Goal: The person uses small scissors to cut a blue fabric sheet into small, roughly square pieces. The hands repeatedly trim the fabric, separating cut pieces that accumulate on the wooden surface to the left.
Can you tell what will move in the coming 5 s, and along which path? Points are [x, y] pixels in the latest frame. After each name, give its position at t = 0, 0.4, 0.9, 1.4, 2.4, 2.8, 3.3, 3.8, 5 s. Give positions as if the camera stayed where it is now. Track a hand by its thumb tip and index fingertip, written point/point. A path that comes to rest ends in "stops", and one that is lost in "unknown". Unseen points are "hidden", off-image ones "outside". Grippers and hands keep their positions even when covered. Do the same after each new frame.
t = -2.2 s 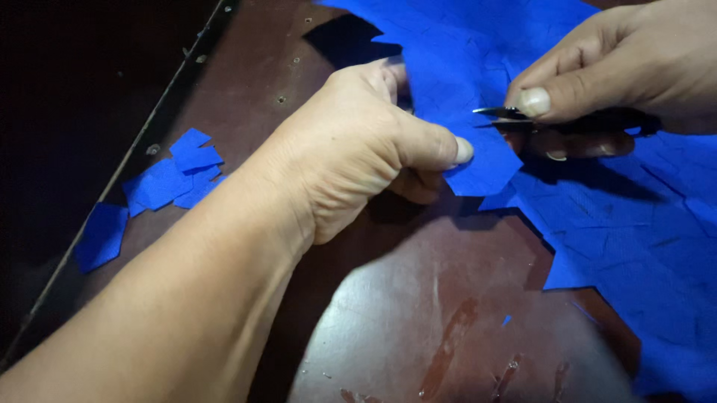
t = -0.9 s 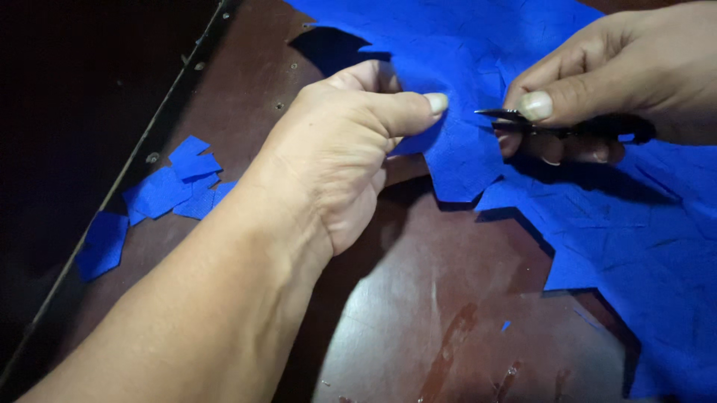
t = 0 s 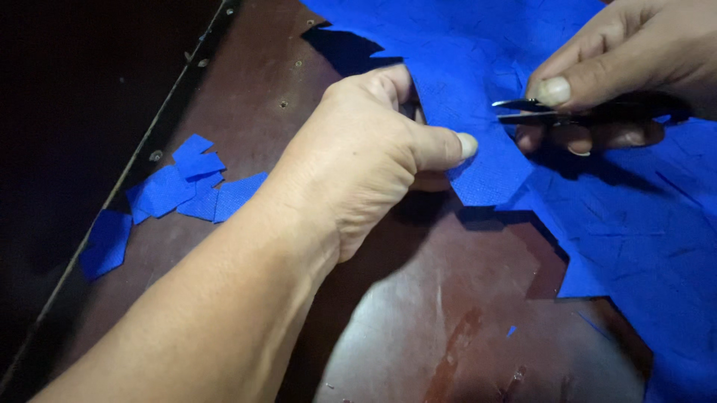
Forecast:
black thread snips: [594, 113] [589, 117] [580, 118] [575, 121] [571, 119] [565, 117] [556, 120] [550, 121] [532, 126]
left hand: [473, 148]/[474, 111] [471, 146]/[471, 109] [473, 151]/[483, 103] [468, 153]/[483, 104] [471, 155]/[484, 100] [469, 155]/[478, 100] [473, 157]/[487, 95] [465, 157]/[479, 102] [469, 162]/[478, 111]
right hand: [543, 95]/[527, 147] [540, 106]/[529, 158] [531, 106]/[524, 160] [528, 108]/[532, 159] [509, 109]/[560, 150] [507, 109]/[553, 151] [490, 114]/[534, 151] [491, 119]/[533, 151] [472, 123]/[509, 159]

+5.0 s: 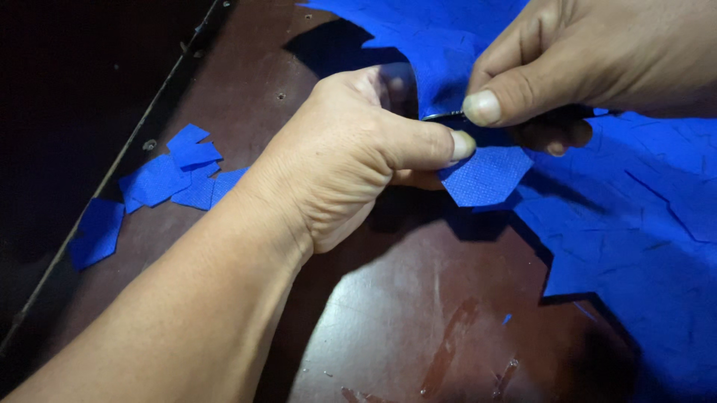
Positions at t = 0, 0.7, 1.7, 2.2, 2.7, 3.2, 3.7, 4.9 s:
black thread snips: [527, 119] [572, 99] [596, 127] [587, 131] [583, 140] [567, 152] stops
large blue fabric sheet: [583, 181] [538, 201] stops
small angular blue fabric piece: [484, 170] [486, 123] [543, 70] [519, 75] [511, 72] [502, 74] [499, 74] [512, 79]
left hand: [469, 148]/[477, 99] [462, 108]/[440, 99] [524, 85]/[515, 91] [499, 75]/[496, 59] [485, 54]/[468, 75] [483, 52]/[464, 75] [477, 51]/[461, 78] [497, 58]/[477, 83]
right hand: [469, 115]/[504, 151] [563, 34]/[512, 100] [619, 30]/[551, 73] [609, 55]/[532, 73] [598, 59]/[530, 86] [554, 84]/[512, 132] [547, 82]/[506, 132] [544, 79]/[529, 135]

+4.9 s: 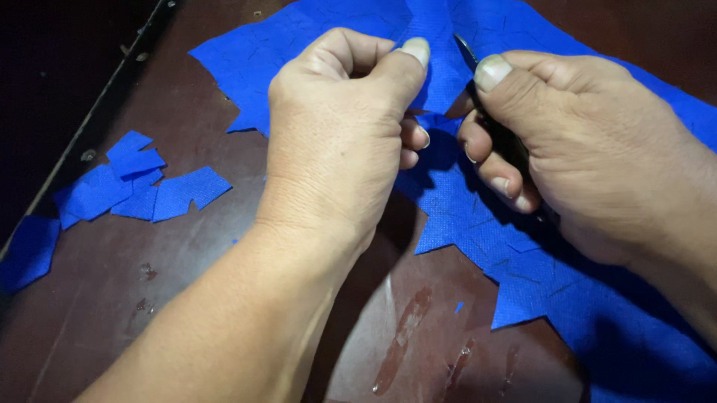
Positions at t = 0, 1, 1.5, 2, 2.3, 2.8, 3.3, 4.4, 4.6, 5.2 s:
black thread snips: [502, 134] [509, 131] [513, 132] [521, 129] [539, 104] [564, 103] [534, 117] [488, 139] stops
small angular blue fabric piece: [439, 60] [459, 69] [471, 80] [474, 78] [467, 76] [473, 69] [435, 47] stops
left hand: [423, 40]/[407, 66] [445, 49]/[426, 81] [463, 64]/[436, 103] [459, 64]/[433, 99] [446, 71]/[446, 88] [486, 99]/[427, 114] [408, 39]/[388, 54] [402, 38]/[374, 39] [406, 41]/[378, 42] [416, 49]/[390, 52]
right hand: [475, 60]/[466, 117] [483, 58]/[487, 126] [488, 54]/[489, 113] [505, 44]/[482, 122] outside/[499, 70] [508, 65]/[531, 59] [550, 24]/[484, 70] [461, 80]/[438, 127] [458, 80]/[442, 125] [459, 82]/[445, 121]

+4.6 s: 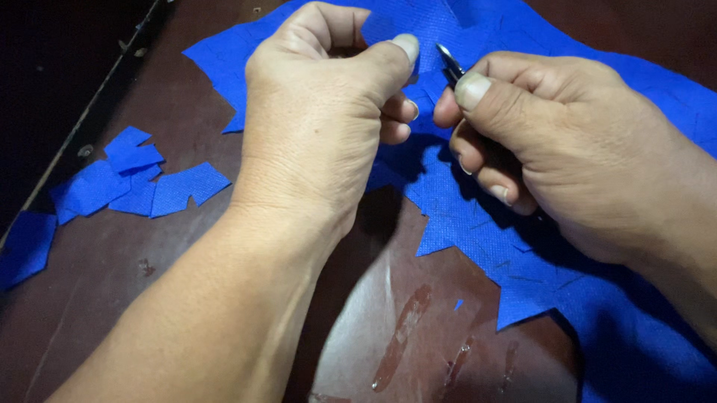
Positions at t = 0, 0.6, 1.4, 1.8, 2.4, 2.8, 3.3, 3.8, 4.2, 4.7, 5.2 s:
black thread snips: [488, 137] [488, 138] [497, 138] [494, 147] [491, 148] [487, 146] [493, 144] [492, 146] [492, 145] [504, 140] [507, 136]
small angular blue fabric piece: [430, 40] [433, 40] [389, 33] [402, 62] [410, 67] [406, 60] [431, 52] [431, 50] [425, 50] [438, 54] [431, 40]
left hand: [408, 36]/[380, 36] [418, 44]/[392, 46] [366, 42]/[369, 35] [388, 58]/[379, 60] [393, 45]/[381, 51] [393, 32]/[380, 28] [413, 52]/[401, 51] [418, 53]/[404, 57] [415, 66]/[391, 37] [438, 77]/[416, 71] [433, 61]/[409, 70]
right hand: [459, 76]/[443, 121] [461, 78]/[446, 117] [470, 74]/[435, 121] [469, 89]/[420, 134] [464, 89]/[448, 147] [458, 86]/[430, 140] [462, 77]/[441, 135] [454, 84]/[450, 135] [464, 83]/[455, 139] [475, 72]/[456, 133] [479, 70]/[469, 144]

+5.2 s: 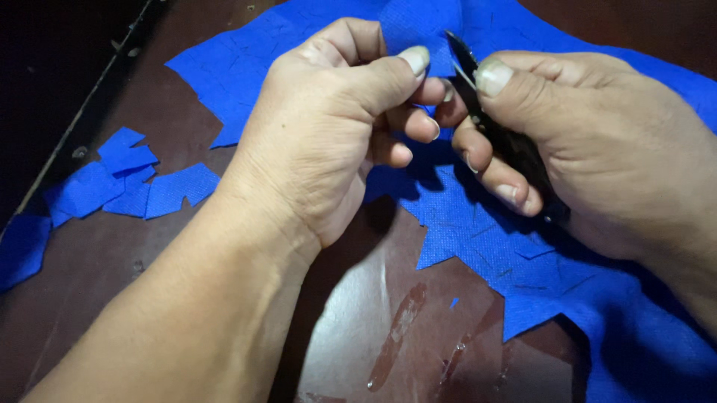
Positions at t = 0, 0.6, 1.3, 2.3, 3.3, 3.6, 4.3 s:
black thread snips: [502, 132] [496, 131] [493, 114] [510, 111] [512, 114] [505, 115] [500, 125]
small angular blue fabric piece: [423, 36] [430, 47] [433, 28] [451, 18] [445, 30] [440, 29] [442, 46]
left hand: [427, 57]/[402, 67] [429, 64]/[418, 66] [423, 34]/[410, 49] [443, 21]/[428, 28] [433, 29]/[424, 40] [432, 27]/[420, 37] [428, 26]/[431, 32]
right hand: [473, 66]/[465, 141] [467, 70]/[454, 128] [463, 56]/[465, 107] [483, 58]/[474, 114] [490, 64]/[482, 146] [485, 63]/[483, 140] [478, 76]/[478, 135]

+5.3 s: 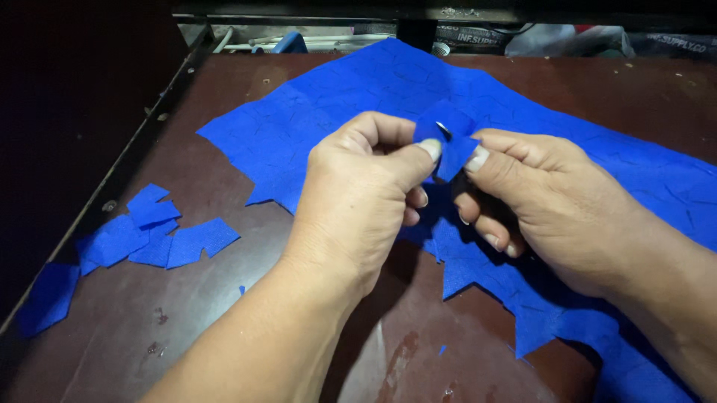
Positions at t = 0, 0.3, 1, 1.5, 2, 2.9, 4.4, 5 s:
small angular blue fabric piece: [446, 137] [435, 125] [439, 133] [436, 130] [444, 128] [425, 141] [431, 149] [435, 154]
left hand: [437, 144]/[425, 144] [426, 139]/[405, 131] [435, 129]/[422, 151] [430, 134]/[421, 154] [431, 134]/[421, 154] [411, 134]/[411, 123] [414, 121]/[410, 129] [426, 136]/[418, 145]

